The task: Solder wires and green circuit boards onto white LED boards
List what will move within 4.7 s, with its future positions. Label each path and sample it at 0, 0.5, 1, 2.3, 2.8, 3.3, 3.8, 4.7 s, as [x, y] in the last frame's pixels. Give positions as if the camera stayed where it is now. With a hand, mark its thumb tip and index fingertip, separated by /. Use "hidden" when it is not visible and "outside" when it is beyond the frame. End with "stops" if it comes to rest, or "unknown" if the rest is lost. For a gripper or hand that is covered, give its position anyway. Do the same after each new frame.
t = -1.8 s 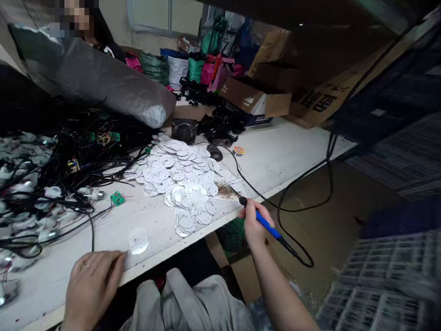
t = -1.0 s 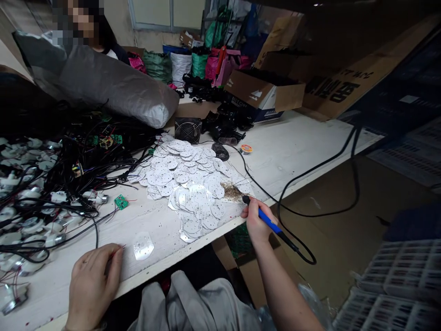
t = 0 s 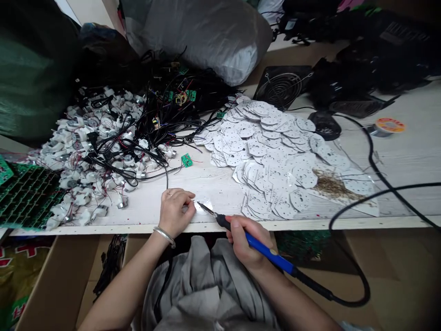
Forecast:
blue soldering iron: [258, 246] [250, 241] [249, 241] [229, 238] [228, 238] [257, 245] [226, 243] [258, 247]
round white LED board: [204, 206] [204, 206] [204, 206] [199, 206] [199, 203] [201, 204] [197, 205] [195, 209]
left hand: [190, 202]/[191, 207] [190, 202]/[190, 207] [189, 201]/[191, 207] [190, 201]/[191, 207] [190, 206]/[192, 209] [188, 208]/[192, 211] [192, 209]/[194, 211] [189, 212]/[192, 216]
right hand: [233, 218]/[226, 222] [227, 216]/[220, 220] [226, 217]/[219, 218] [212, 218]/[208, 210] [209, 217]/[207, 209] [231, 221]/[225, 222] [210, 225]/[206, 215] [234, 224]/[225, 226]

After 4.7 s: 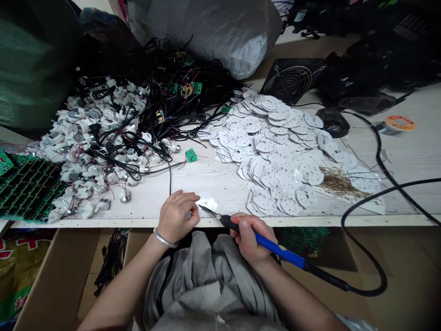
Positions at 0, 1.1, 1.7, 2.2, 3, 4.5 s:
blue soldering iron: [266, 243] [272, 242] [231, 231] [229, 231] [230, 236] [278, 246]
small white motor with thin wires: hidden hidden hidden hidden [123, 190] [182, 183]
left hand: [194, 207]/[197, 211] [194, 207]/[197, 211] [193, 210]/[197, 212] [125, 191]/[128, 191] [126, 182]/[128, 182] [196, 206]/[200, 209]
right hand: [241, 220]/[231, 221] [254, 218]/[240, 214] [217, 215]/[216, 205] [216, 216]/[214, 208] [216, 216]/[213, 213] [251, 221]/[240, 220]

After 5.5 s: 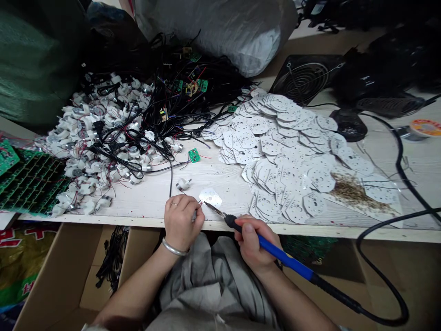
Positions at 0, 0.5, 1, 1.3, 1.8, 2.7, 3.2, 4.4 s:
blue soldering iron: [269, 247] [268, 247] [268, 248] [271, 249] [270, 250] [271, 250] [273, 251] [258, 247]
left hand: [197, 205]/[200, 209] [197, 205]/[200, 210] [197, 207]/[199, 210] [197, 207]/[199, 211] [196, 207]/[199, 212] [198, 207]/[200, 211] [198, 207]/[200, 211] [194, 218]/[204, 213]

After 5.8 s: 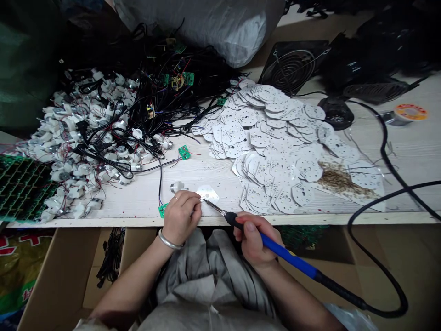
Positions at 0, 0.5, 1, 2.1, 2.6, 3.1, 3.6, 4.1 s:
blue soldering iron: [271, 245] [265, 244] hidden [329, 236] [316, 237] [224, 222] [222, 218] [231, 218]
round white LED board: hidden hidden hidden hidden [265, 206] [204, 198] [204, 198] [208, 196]
green circuit board with black cable: [184, 153] [184, 153] [184, 153] [184, 153] [184, 153] [184, 153] [182, 152] [185, 176]
left hand: [198, 201]/[202, 204] [197, 200]/[202, 203] [197, 201]/[202, 203] [241, 207]/[244, 200] [258, 205]/[255, 200] [191, 198]/[194, 194] [171, 161]/[174, 163] [198, 193]/[199, 193]

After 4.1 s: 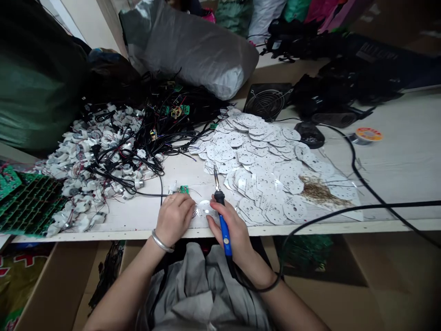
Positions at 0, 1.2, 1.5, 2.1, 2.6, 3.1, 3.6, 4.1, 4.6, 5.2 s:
blue soldering iron: [224, 228] [249, 240] [268, 252] [262, 252] [261, 256] [260, 257] [260, 257] [259, 248] [257, 248] [255, 248]
left hand: [195, 205]/[196, 205] [198, 209]/[201, 212] [199, 210]/[201, 214] [198, 211]/[201, 214] [198, 212]/[201, 215] [198, 212]/[202, 216] [198, 213]/[202, 216] [198, 213]/[202, 216] [191, 214]/[193, 210] [182, 186]/[186, 184]
right hand: [211, 216]/[208, 204] [239, 237]/[233, 216] [249, 232]/[238, 227] [242, 231]/[232, 229] [241, 235]/[232, 234] [239, 235]/[231, 234] [238, 235]/[231, 234] [242, 229]/[239, 219] [241, 231]/[236, 220] [241, 232]/[235, 221]

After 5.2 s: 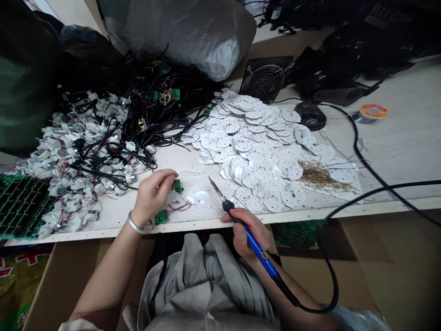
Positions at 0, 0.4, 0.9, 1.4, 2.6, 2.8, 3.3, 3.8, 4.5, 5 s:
small white motor with thin wires: [167, 189] [167, 193] [172, 181] hidden [170, 182] stops
left hand: [174, 179]/[178, 177] [177, 174]/[178, 173] [193, 196]/[194, 198] stops
right hand: [237, 224]/[230, 212] [236, 223]/[231, 212] [237, 217]/[229, 215] [230, 214]/[221, 213] [235, 214]/[228, 213] [234, 215]/[226, 214] [228, 214]/[220, 215] [230, 214]/[222, 214] [230, 213]/[222, 214] [235, 214]/[227, 213]

